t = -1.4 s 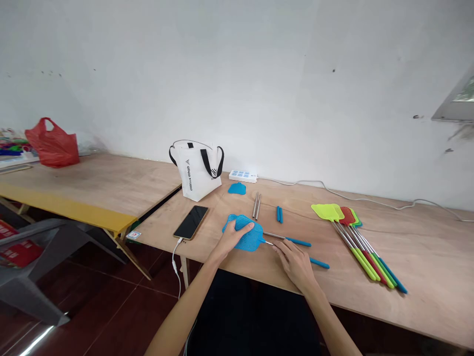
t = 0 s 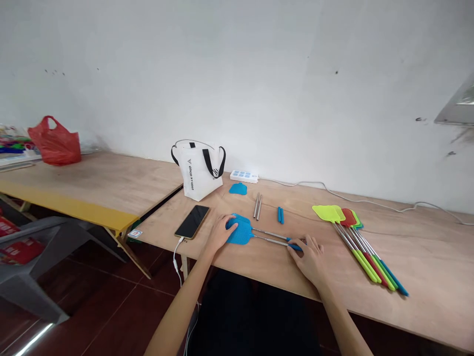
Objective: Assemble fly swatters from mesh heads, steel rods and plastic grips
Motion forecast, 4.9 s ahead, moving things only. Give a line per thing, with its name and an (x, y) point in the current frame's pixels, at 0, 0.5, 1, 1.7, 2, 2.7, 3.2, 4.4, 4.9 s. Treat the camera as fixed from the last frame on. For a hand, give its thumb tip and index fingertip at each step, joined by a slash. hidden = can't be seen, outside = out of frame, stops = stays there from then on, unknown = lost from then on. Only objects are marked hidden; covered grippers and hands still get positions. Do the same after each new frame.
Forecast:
right hand: (290, 246)/(289, 244) (302, 247)/(293, 238) (302, 246)/(298, 236) stops

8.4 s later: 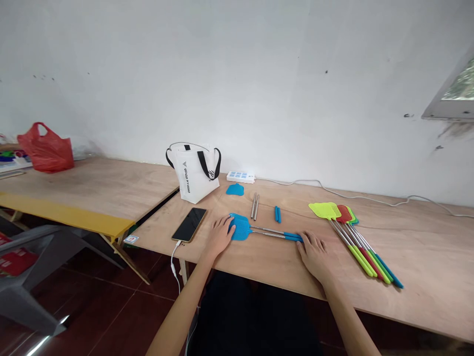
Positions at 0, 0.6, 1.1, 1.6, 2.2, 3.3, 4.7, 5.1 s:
blue fly swatter with steel rod: (265, 233) (265, 233) (265, 233) (264, 237) (261, 236) (266, 239) (269, 245) (266, 249)
left hand: (234, 225)/(235, 219) (234, 226)/(235, 219) (234, 226)/(235, 219) (230, 230)/(241, 223) (256, 235)/(252, 240) (245, 234)/(237, 239) (271, 245)/(263, 249) (265, 249)/(259, 250)
right hand: (300, 243)/(298, 234) (300, 243)/(298, 235) (300, 242)/(298, 234) (295, 243)/(292, 241) (295, 243)/(286, 238) (306, 246)/(305, 250) (283, 246)/(284, 254) (271, 250)/(277, 256)

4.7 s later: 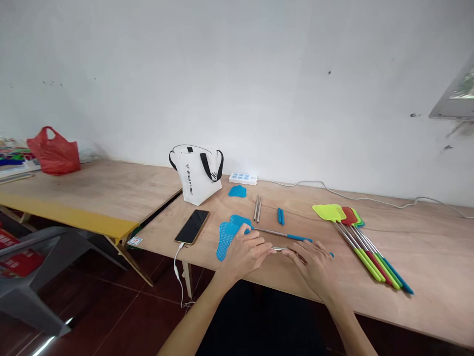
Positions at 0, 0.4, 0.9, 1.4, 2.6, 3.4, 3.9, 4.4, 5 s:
blue fly swatter with steel rod: (273, 248) (269, 252) (268, 252) (268, 251) (297, 253) (278, 248) (275, 250) (269, 252) (268, 251)
left hand: (275, 249)/(267, 252) (268, 252)/(262, 253) (270, 256)/(262, 253) (270, 258)/(258, 254) (262, 245)/(254, 251) (270, 245)/(259, 251) (275, 251)/(264, 257) (268, 252)/(257, 255) (262, 254)/(255, 255)
right hand: (287, 250)/(289, 258) (275, 254)/(281, 259) (274, 256)/(281, 258) (273, 255)/(280, 258) (354, 262)/(360, 270) (318, 250)/(316, 254) (285, 250)/(287, 260) (278, 253)/(279, 256) (277, 253)/(280, 257)

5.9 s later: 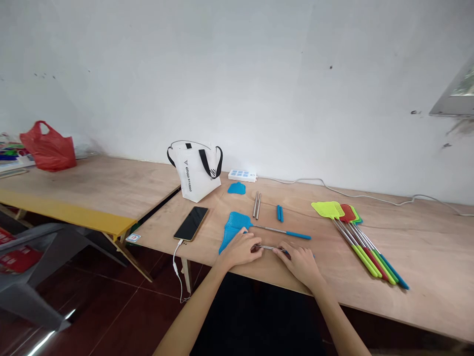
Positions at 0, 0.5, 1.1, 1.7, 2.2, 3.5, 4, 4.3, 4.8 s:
blue fly swatter with steel rod: (267, 228) (267, 228) (267, 228) (267, 228) (266, 231) (261, 233) (269, 239) (271, 241) (275, 240)
left hand: (262, 249)/(254, 252) (262, 249)/(254, 252) (261, 249)/(254, 252) (261, 249)/(255, 251) (265, 251)/(257, 250) (260, 233)/(253, 237) (268, 238)/(260, 243) (270, 241)/(261, 245) (272, 241)/(262, 246)
right hand: (275, 250)/(279, 253) (276, 250)/(279, 253) (276, 249)/(279, 252) (287, 240)/(286, 232) (292, 239)/(290, 242) (291, 242)/(280, 235) (283, 242)/(279, 242) (281, 241)/(285, 248) (288, 239)/(292, 248)

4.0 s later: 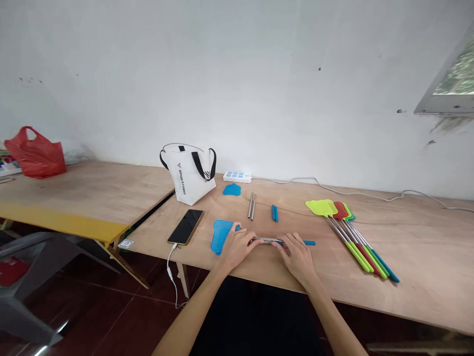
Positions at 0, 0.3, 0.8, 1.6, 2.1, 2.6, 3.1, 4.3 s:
blue fly swatter with steel rod: (263, 239) (264, 242) (269, 240) (281, 234) (279, 233) (267, 241) (262, 242) (262, 242)
left hand: (263, 239)/(255, 244) (264, 242)/(256, 246) (267, 241)/(256, 246) (246, 231)/(236, 235) (245, 229)/(243, 233) (263, 239)/(261, 246) (260, 242)/(258, 247) (262, 246)/(254, 249)
right hand: (277, 242)/(274, 242) (275, 241)/(280, 248) (282, 239)/(287, 247) (329, 240)/(330, 241) (318, 236)/(320, 240) (282, 239)/(287, 251) (275, 241)/(279, 249) (274, 243)/(277, 250)

